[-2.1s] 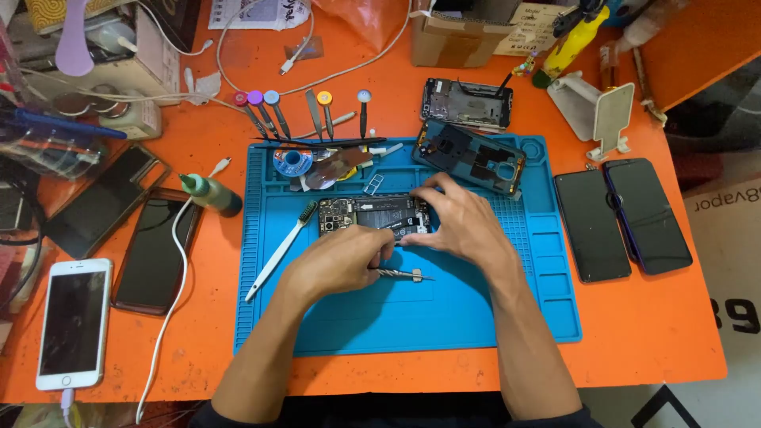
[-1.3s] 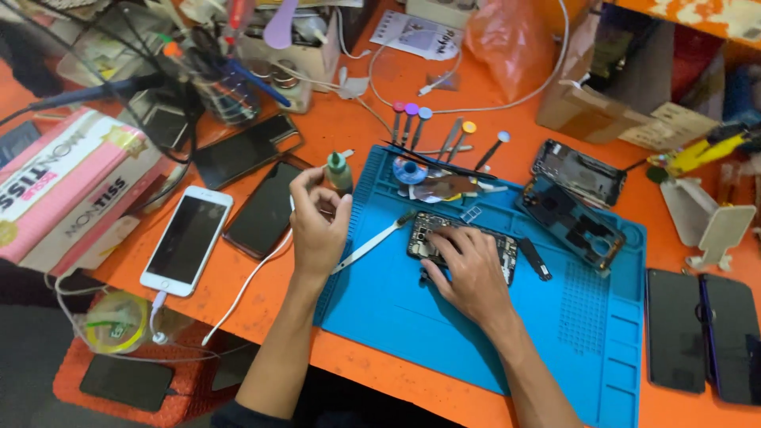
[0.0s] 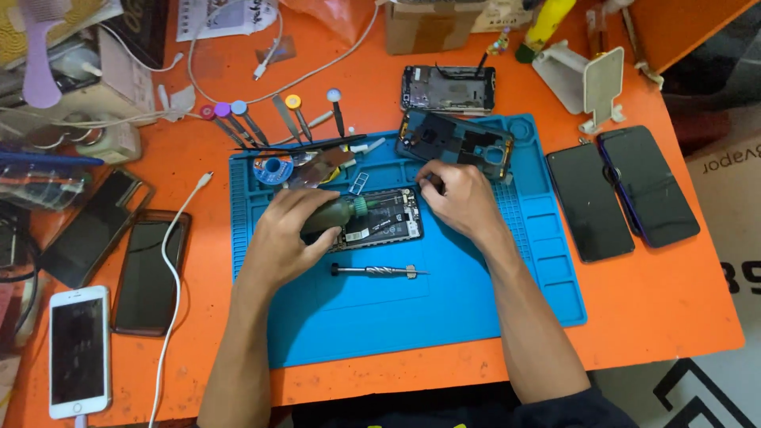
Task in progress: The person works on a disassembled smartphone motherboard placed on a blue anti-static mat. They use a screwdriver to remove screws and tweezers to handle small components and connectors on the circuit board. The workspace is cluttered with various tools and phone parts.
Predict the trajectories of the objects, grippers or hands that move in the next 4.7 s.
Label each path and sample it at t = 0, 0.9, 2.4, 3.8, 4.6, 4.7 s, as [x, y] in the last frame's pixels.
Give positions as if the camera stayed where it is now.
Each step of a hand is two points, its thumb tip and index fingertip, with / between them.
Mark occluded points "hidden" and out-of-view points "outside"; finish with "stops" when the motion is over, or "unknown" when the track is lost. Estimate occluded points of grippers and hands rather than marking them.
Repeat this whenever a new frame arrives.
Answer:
green squeeze bottle: [332, 215] [349, 226] [343, 218] [177, 213] [189, 215] [189, 215]
white toothbrush: [266, 261] [266, 261] [266, 261] [266, 261] [286, 225] [286, 218]
left hand: [331, 227]/[336, 194] [348, 236]/[354, 206] [341, 226]/[348, 197] [194, 226]/[145, 201] [291, 235]/[277, 243] [291, 228]/[282, 230]
right hand: [424, 182]/[418, 179] [419, 186]/[416, 183] [418, 185]/[416, 181] [352, 230]/[348, 226] [380, 209]/[374, 210] [389, 205]/[383, 203]

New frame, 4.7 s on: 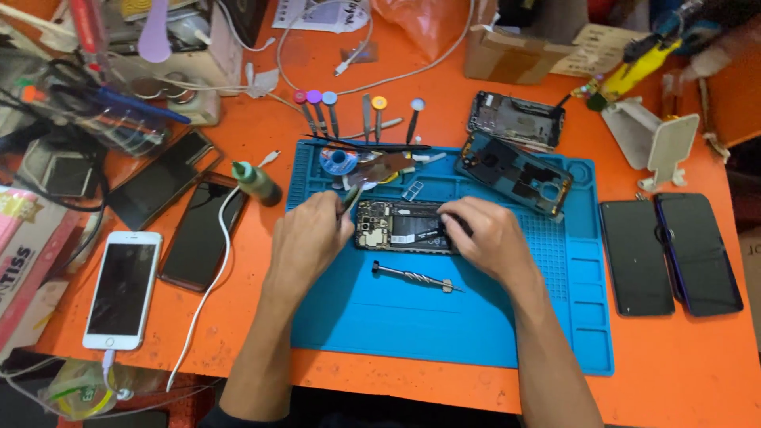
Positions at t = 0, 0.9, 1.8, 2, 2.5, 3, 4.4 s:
white toothbrush: [344, 207] [426, 216] [424, 209] [424, 216] [422, 214] [423, 221] [420, 210]
left hand: [346, 218]/[337, 218] [434, 217]/[449, 215] [433, 210]/[449, 208] [435, 217]/[450, 218] [435, 213]/[451, 212] [435, 225]/[451, 225] [433, 211]/[446, 213]
right hand: [443, 216]/[438, 213] [476, 210]/[473, 200] [480, 205]/[474, 200] stops

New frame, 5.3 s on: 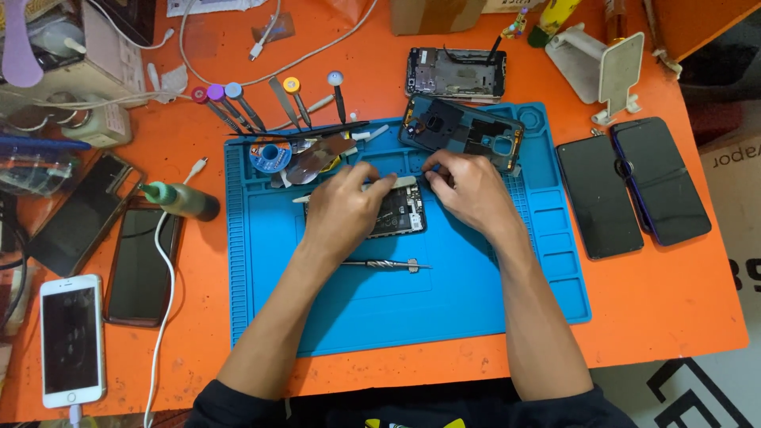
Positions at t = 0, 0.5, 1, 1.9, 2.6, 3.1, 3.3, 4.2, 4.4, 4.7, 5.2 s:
white toothbrush: [360, 188] [364, 193] [333, 195] [257, 227] stops
small black phone speaker cover: hidden hidden hidden [431, 193] [394, 200] [413, 206] stops
left hand: [375, 190]/[392, 184] [380, 193]/[396, 187] [345, 184]/[361, 169] [381, 208]/[386, 189] [376, 182]/[379, 166] [401, 203]/[409, 178] [404, 202]/[409, 177] [410, 225]/[410, 188] [412, 225]/[410, 190] [408, 225]/[409, 189] [336, 233]/[343, 234]
right hand: [431, 174]/[424, 169] [431, 174]/[424, 169] [429, 175]/[422, 168] [430, 166]/[427, 158] [406, 220]/[403, 201] [430, 173]/[424, 168] [425, 185]/[418, 175] [421, 202]/[412, 174] [418, 205]/[412, 183] [416, 212]/[411, 183] [418, 222]/[408, 177]

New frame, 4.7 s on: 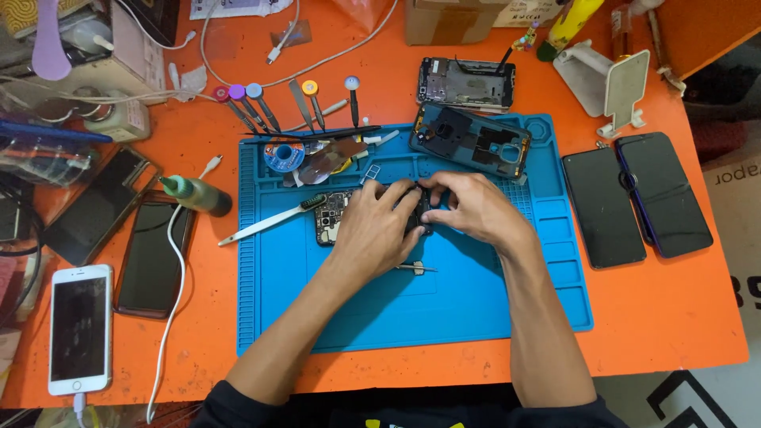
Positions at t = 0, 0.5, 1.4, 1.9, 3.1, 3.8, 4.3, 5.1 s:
silver precision screwdriver: [403, 266] [403, 266] [347, 195] [381, 158] [369, 169] stops
left hand: [415, 227]/[418, 193] [346, 232]/[352, 234] [356, 192]/[360, 184] [388, 163]/[350, 110] [375, 170]/[337, 141] [380, 175]/[345, 146] stops
right hand: [424, 215]/[420, 187] [426, 225]/[418, 181] [427, 202]/[419, 181] [446, 177]/[443, 168] [420, 192]/[415, 173] [425, 188]/[419, 176] [428, 182]/[424, 168] [429, 188]/[425, 179]

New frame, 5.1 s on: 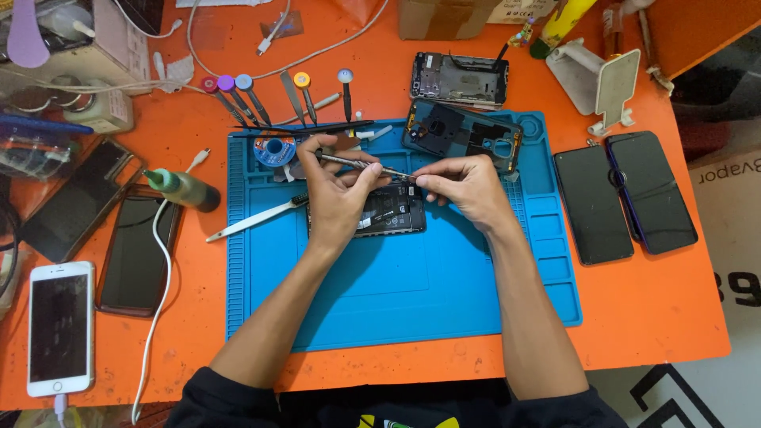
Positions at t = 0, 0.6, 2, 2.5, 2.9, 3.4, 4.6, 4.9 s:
left hand: [372, 167]/[337, 138] [371, 163]/[336, 139] [373, 168]/[337, 142] [363, 167]/[331, 140] [368, 169]/[338, 142] [370, 171]/[344, 145] [379, 173]/[359, 149] [381, 174]/[366, 153]

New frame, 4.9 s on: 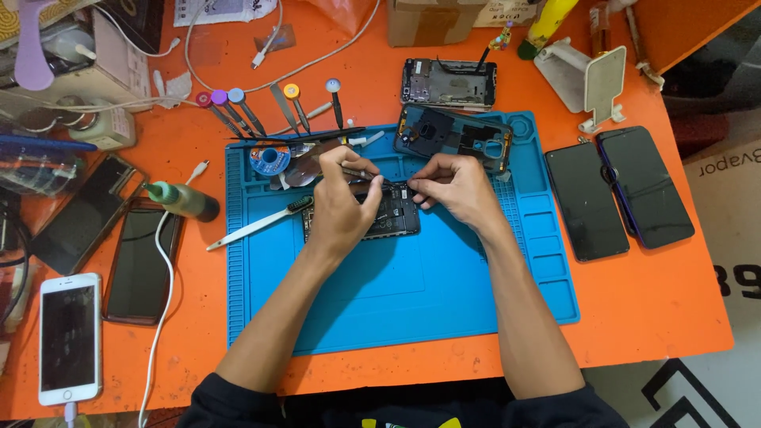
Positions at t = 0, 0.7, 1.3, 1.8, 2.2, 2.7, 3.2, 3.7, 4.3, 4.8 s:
silver precision screwdriver: [359, 174] [357, 170] [352, 169] [354, 169] [358, 171] [376, 177] [408, 174] hidden hidden hidden
left hand: [373, 178]/[356, 158] [371, 175]/[348, 147] [365, 171]/[335, 145] [369, 174]/[342, 148] [373, 176]/[350, 151] [385, 180]/[373, 162] [410, 166]/[406, 166] [404, 166]/[400, 164] [403, 171]/[403, 162] [401, 175]/[405, 166]

